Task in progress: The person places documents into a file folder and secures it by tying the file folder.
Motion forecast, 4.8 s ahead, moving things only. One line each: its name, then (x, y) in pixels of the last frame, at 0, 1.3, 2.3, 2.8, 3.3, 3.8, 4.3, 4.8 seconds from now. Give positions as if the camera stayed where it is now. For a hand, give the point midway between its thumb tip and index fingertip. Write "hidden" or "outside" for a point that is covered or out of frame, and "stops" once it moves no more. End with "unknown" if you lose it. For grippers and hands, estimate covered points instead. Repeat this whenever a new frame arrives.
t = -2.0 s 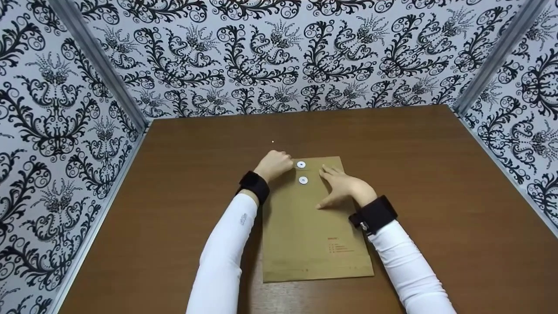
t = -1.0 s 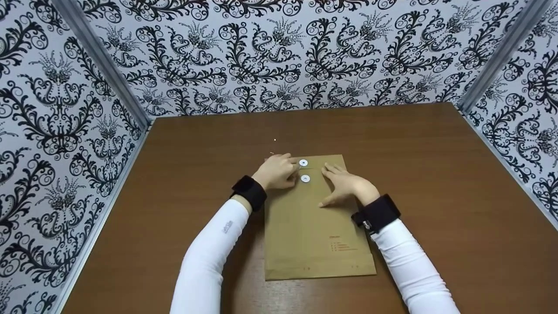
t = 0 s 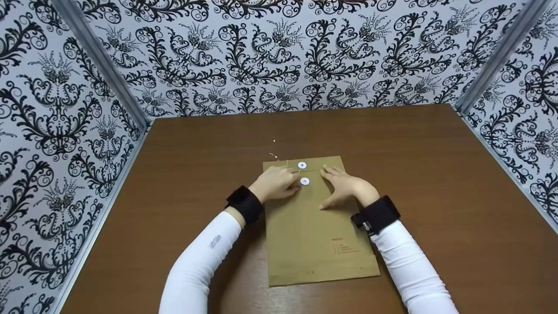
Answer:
thin white tie string: (294, 171) (295, 170) (295, 178) (298, 188) (301, 196) (307, 203) (313, 208) (319, 220)
left hand: (296, 189) (301, 189) (293, 188) (294, 202) (298, 213) (307, 226) (317, 230) (312, 215)

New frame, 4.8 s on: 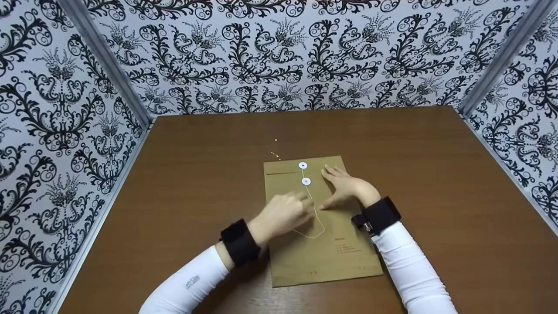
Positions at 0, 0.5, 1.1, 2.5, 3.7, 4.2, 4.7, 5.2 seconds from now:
thin white tie string: (319, 220) (319, 219) (319, 219) (315, 217) (326, 215) (327, 213) (334, 210) (331, 212)
left hand: (312, 214) (298, 194) (300, 189) stops

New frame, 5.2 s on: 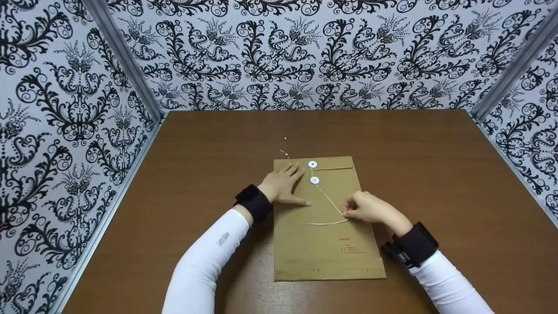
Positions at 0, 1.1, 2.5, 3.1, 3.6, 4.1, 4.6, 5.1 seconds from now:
thin white tie string: (339, 212) (350, 197) (335, 159) (323, 155) (313, 154) (307, 155) stops
right hand: (347, 217) (359, 202) (342, 157) (329, 152) (316, 151) (308, 153) (310, 151) (313, 157)

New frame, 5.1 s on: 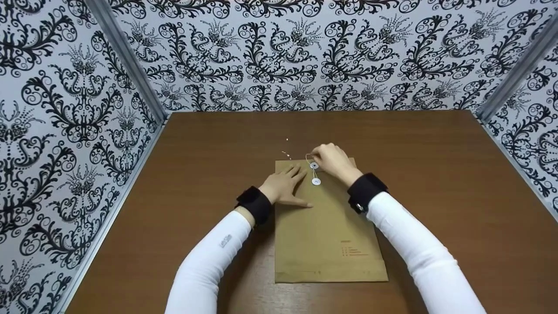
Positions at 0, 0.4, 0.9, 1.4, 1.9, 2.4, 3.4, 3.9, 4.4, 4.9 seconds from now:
thin white tie string: (308, 156) (309, 155) (309, 155) (309, 155) (309, 155) (311, 155) (315, 159) (308, 163) (297, 174) (300, 187)
right hand: (315, 159) (316, 178) (327, 188) unknown

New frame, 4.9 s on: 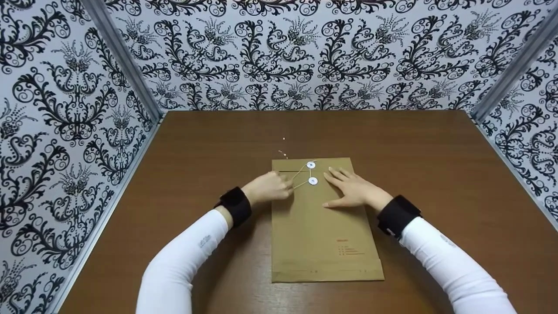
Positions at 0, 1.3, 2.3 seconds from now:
thin white tie string: (296, 187) (311, 200) (315, 213)
left hand: (287, 190) (309, 216) (306, 217)

